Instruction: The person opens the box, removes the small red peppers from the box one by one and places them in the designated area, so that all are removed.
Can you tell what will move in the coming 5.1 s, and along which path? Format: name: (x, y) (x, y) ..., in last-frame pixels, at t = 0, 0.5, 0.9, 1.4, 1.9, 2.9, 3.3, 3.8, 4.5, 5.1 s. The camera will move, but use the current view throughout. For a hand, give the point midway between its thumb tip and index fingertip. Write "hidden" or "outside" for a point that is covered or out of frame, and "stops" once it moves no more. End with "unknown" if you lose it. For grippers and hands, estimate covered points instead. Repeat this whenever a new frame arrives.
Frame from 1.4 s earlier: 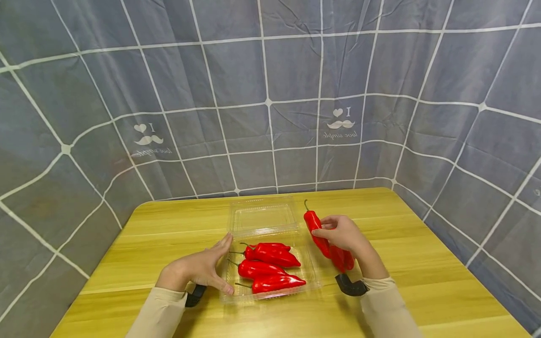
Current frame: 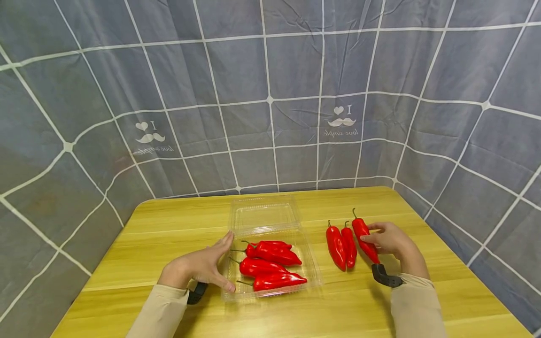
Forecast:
right hand: (362, 234) (364, 237) (356, 238) (355, 235) (344, 221) (294, 242) (283, 250) (273, 258) stops

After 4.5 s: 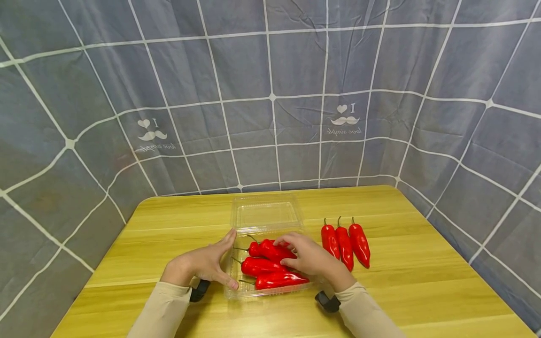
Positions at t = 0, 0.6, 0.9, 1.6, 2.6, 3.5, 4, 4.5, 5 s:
red pepper: (277, 252) (278, 252) (277, 249) (279, 246) (303, 224) (354, 213) (369, 226) (370, 234) (368, 238)
right hand: (274, 256) (274, 255) (276, 254) (277, 246) (301, 223) (352, 211) (368, 224) (370, 232) (368, 237)

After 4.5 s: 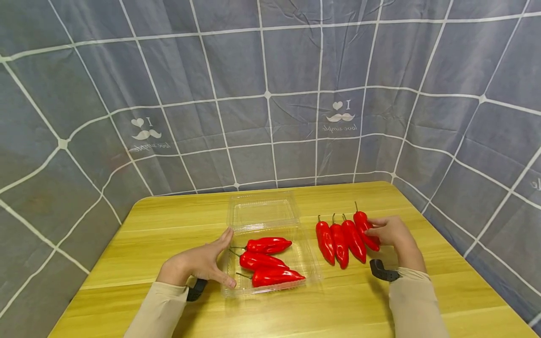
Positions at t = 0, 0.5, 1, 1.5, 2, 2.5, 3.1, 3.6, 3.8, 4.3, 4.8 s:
right hand: (366, 228) (364, 233) (365, 229) (352, 206) (336, 209) (313, 228) (284, 253) (272, 267) (271, 268) (268, 275) (266, 275)

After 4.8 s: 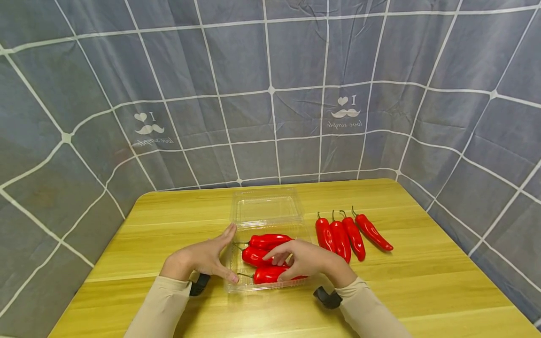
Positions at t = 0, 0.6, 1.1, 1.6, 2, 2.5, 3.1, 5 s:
red pepper: (275, 274) (273, 276) (273, 272) (278, 259) (283, 251) (302, 237) (327, 219) (381, 226)
right hand: (268, 272) (267, 280) (268, 275) (271, 258) (276, 248) (294, 233) (321, 217) (383, 227)

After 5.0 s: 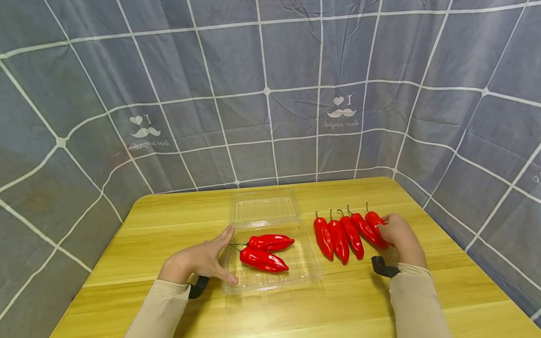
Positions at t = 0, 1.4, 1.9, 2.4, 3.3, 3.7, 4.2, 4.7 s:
right hand: (380, 226) (357, 203) (336, 208) (316, 219) (280, 249) (271, 261) (267, 267) (260, 272)

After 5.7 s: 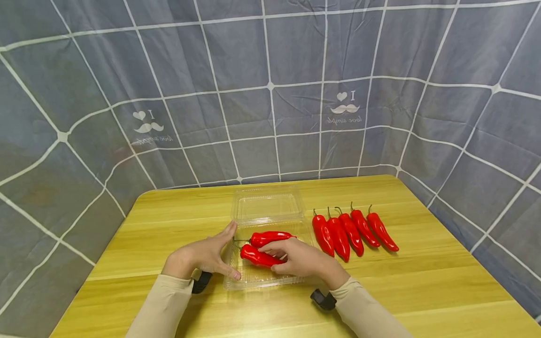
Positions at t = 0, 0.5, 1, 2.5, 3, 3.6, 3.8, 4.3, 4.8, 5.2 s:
red pepper: (261, 257) (269, 246) (275, 229) (320, 194) (356, 192) (386, 217) (387, 220) (389, 226) (389, 227) (392, 234)
right hand: (263, 263) (272, 252) (280, 237) (322, 201) (357, 197) (388, 221) (390, 225) (391, 231) (389, 225) (369, 203)

